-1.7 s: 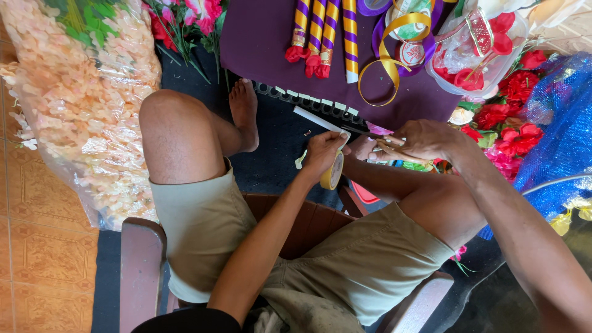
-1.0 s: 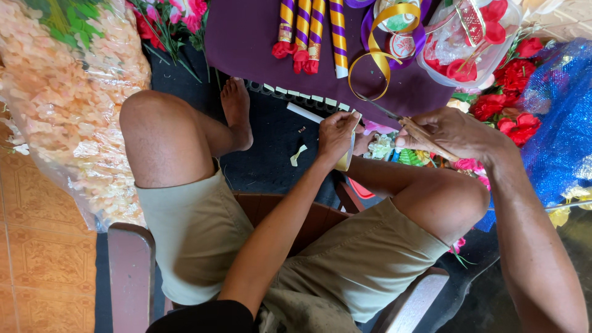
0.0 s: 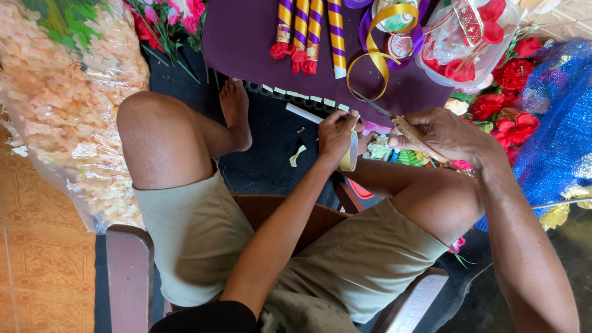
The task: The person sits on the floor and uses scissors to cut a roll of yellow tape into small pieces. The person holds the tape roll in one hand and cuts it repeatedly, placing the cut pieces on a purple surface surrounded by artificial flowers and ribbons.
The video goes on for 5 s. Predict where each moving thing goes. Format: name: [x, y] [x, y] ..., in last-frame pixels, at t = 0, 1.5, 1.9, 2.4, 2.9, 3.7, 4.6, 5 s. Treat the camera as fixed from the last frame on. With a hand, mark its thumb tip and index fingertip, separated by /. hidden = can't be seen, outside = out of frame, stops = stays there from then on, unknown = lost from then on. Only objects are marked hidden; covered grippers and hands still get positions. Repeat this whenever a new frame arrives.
yellow tape roll: [350, 152] [346, 154] [347, 154] [348, 155] [346, 153] [342, 154] [342, 157] [335, 162]
scissors with beige handles: [403, 128] [390, 137] [391, 137] [392, 137] [390, 137] stops
left hand: [359, 112]/[356, 120] [359, 123]/[358, 125] [360, 124]/[359, 126] [359, 123]/[359, 128] [360, 122]/[360, 127] [362, 125]/[363, 128] [358, 126]/[359, 129] [353, 136]/[353, 139]
right hand: [388, 143]/[414, 148] [386, 145]/[381, 145] [393, 141]/[386, 144] [388, 140]/[394, 143] [387, 148]/[390, 144] [387, 151]/[388, 156] [382, 149]/[386, 151] [375, 149]/[389, 144]

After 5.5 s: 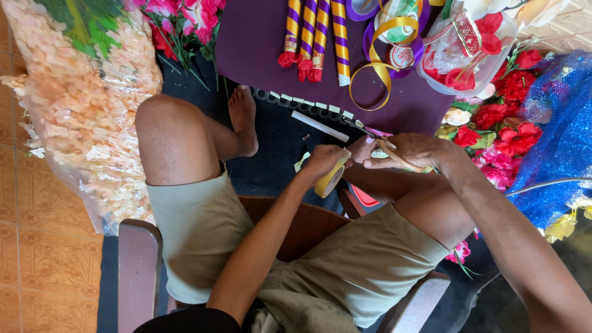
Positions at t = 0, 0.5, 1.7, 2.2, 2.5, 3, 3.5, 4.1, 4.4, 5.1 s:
yellow tape roll: [330, 178] [318, 174] [227, 29] [247, 31] stops
scissors with beige handles: [388, 149] [390, 145] [417, 112] [456, 101] stops
purple and gold striped stick: [340, 41] [340, 41] [340, 41] [340, 41] [342, 21] [354, 44] [330, 97] [325, 91] [329, 85] [356, 55]
red and gold patterned ribbon piece: [466, 33] [466, 33] [466, 33] [466, 33] [466, 33] [466, 33] [466, 33] [449, 30] [389, 61] [382, 65]
left hand: [353, 154]/[352, 159] [329, 147]/[331, 150] outside unknown
right hand: [360, 166]/[382, 158] [383, 167]/[392, 143] [424, 119]/[434, 120] [365, 90]/[379, 84] [339, 71]/[352, 62] [343, 96]/[355, 102] [417, 75]/[427, 66] [448, 33]/[452, 25] [390, 55]/[390, 43] [379, 54]/[380, 55]

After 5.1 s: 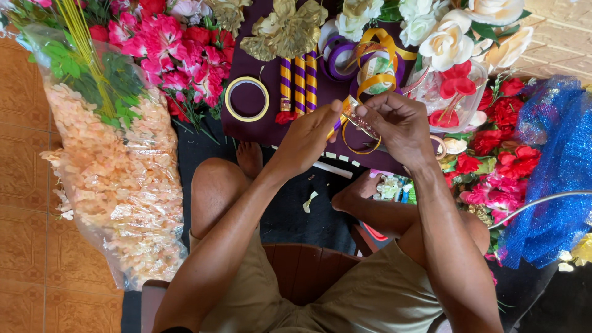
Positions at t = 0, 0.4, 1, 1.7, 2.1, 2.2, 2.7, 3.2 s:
purple and gold striped stick: [330, 132] [325, 123] [325, 126] [276, 122] [284, 165] stops
red and gold patterned ribbon piece: [363, 122] [360, 125] [357, 127] [308, 113] [327, 129] [328, 128] [324, 135] [324, 135]
small cut piece of tape: [355, 164] [355, 164] [355, 164] [355, 164] [351, 163] [351, 163] [359, 168] [369, 174]
left hand: [338, 105]/[347, 127] [343, 114]/[346, 112] [349, 118]/[347, 117] [299, 107]/[300, 120] [315, 122]/[315, 131] [314, 121]/[314, 129] [311, 126]/[309, 134] [309, 124]/[310, 135]
right hand: [359, 112]/[361, 112] [357, 111]/[360, 112] [354, 114]/[352, 99] [358, 158]/[358, 160] [352, 162]/[362, 162] [355, 162]/[361, 162] [360, 166]/[358, 164] [376, 167]/[371, 165]

